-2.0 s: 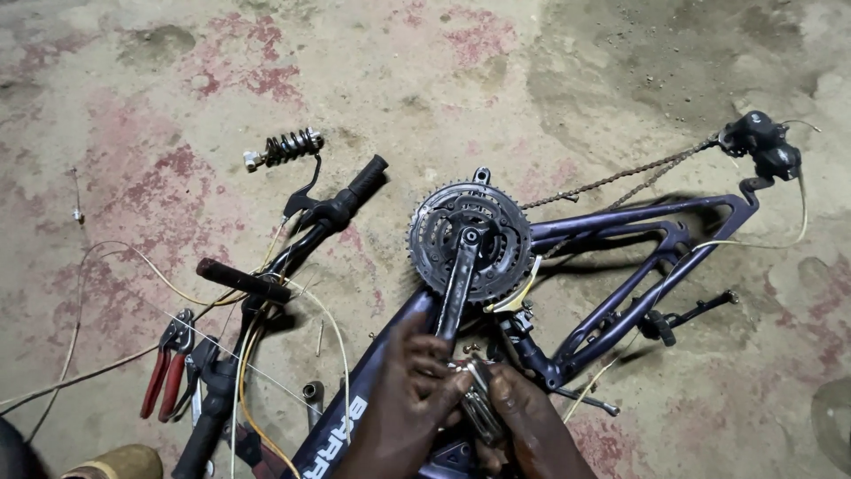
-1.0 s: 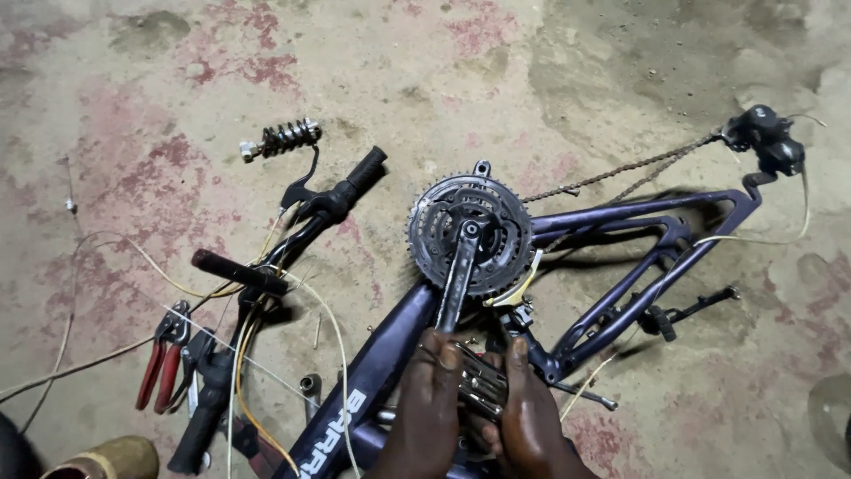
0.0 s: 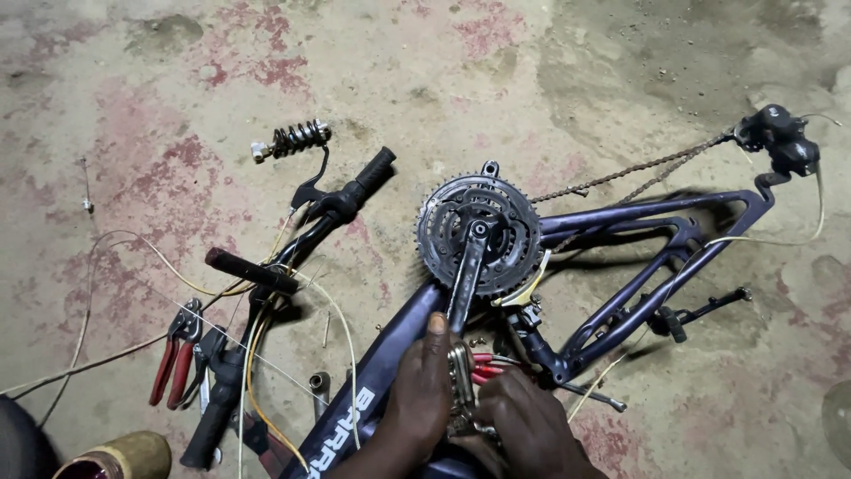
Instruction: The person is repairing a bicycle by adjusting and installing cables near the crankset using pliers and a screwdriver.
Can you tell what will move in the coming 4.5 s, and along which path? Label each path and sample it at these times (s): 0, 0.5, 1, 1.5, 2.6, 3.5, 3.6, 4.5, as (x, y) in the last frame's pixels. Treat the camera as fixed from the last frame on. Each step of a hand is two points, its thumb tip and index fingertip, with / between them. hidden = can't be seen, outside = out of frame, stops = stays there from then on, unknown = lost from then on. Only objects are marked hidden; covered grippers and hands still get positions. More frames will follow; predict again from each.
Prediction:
folding hex key multi-tool: (461, 387) (464, 396) (468, 406) (484, 404) (484, 401) (477, 372) (478, 370) (493, 366)
left hand: (430, 320)/(463, 351) (432, 324)/(473, 357) (453, 336)/(468, 355) (481, 365)/(493, 346) (477, 358)/(481, 372) (468, 346)/(476, 328) (462, 341)/(473, 323) (501, 364)/(514, 343)
right hand: (453, 438)/(478, 420) (464, 426)/(472, 368) (484, 411)/(479, 373) (510, 359)/(514, 355) (502, 357)/(497, 346) (474, 438)/(479, 395) (479, 420)/(491, 395) (494, 382)/(491, 338)

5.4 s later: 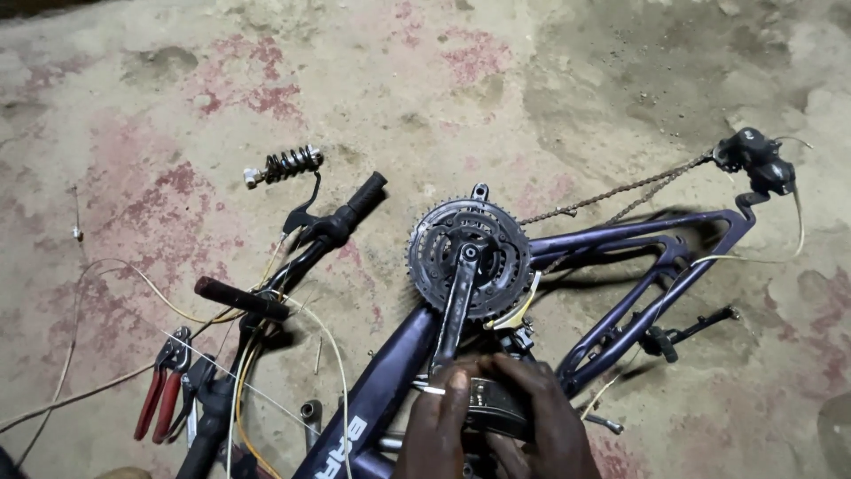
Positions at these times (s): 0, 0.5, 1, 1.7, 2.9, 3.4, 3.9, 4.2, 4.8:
folding hex key multi-tool: (492, 406) (546, 325) (535, 289) (522, 237) (534, 351) (515, 400) (516, 407) (518, 413) (521, 284)
left hand: (459, 379)/(491, 367) (406, 337)/(393, 317) (435, 351)/(401, 313) (432, 348)/(399, 313) (400, 344)/(403, 318) (487, 376)/(487, 357) (495, 393)/(498, 374) (487, 407)/(488, 381) (423, 365)/(399, 327)
right hand: (487, 438)/(497, 362) (526, 338)/(521, 286) (525, 295)/(519, 269) (518, 238)/(516, 224) (542, 312)/(495, 303) (526, 352)/(483, 360) (525, 360)/(480, 359) (505, 393)/(489, 388) (506, 284)/(511, 273)

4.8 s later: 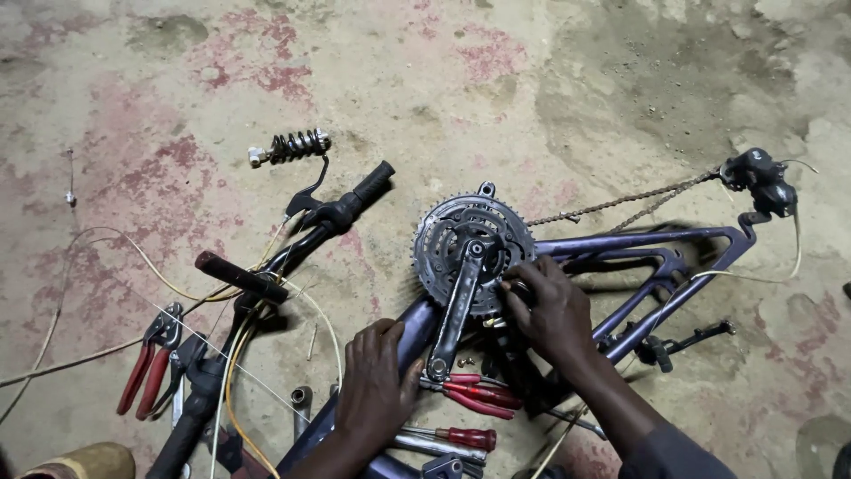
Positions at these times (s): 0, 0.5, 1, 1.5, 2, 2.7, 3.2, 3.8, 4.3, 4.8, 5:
folding hex key multi-tool: (523, 291) (522, 288) (508, 283) (509, 282) (504, 277) (507, 269) (563, 337) (491, 428) (480, 455) (474, 431) (478, 434)
left hand: (419, 365)/(398, 325) (420, 362)/(400, 324) (422, 363)/(400, 326) (414, 363)/(403, 329) (391, 378)/(393, 364) (442, 393)/(413, 356) (419, 428)/(422, 409) (482, 465)/(464, 403) outside/(479, 426) outside outside/(485, 451)
right hand: (508, 290)/(514, 280) (505, 289)/(512, 283) (500, 287)/(500, 275) (505, 290)/(494, 274) (508, 292)/(494, 271) (508, 278)/(497, 271) (541, 330)/(541, 326) (519, 369)/(441, 358) (505, 383)/(431, 367) (506, 365)/(441, 369) (513, 366)/(441, 370)

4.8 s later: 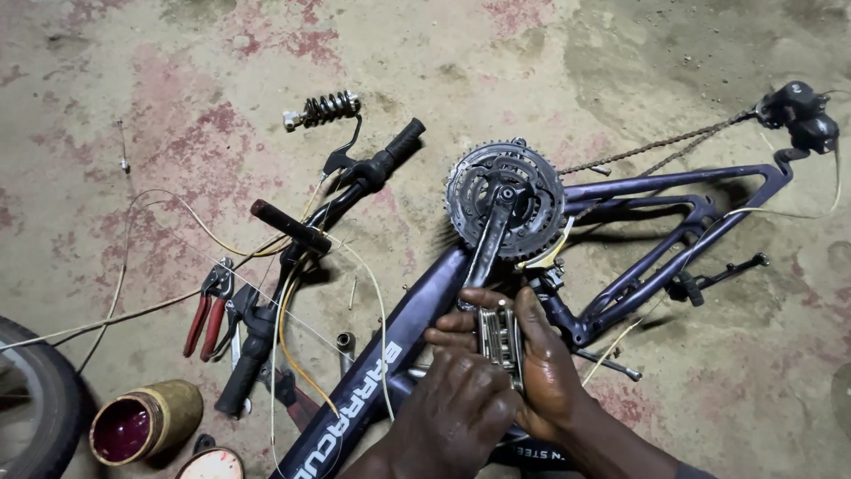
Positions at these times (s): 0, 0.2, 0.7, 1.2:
folding hex key multi-tool: (500, 346) (504, 349) (498, 350) (494, 380)
left hand: (514, 405)/(510, 401) (506, 398)/(510, 360) (505, 413)/(499, 404) (493, 383)/(489, 330)
right hand: (530, 287)/(467, 294) (537, 288)/(467, 296) (526, 296)/(470, 304) (516, 315)/(460, 326)

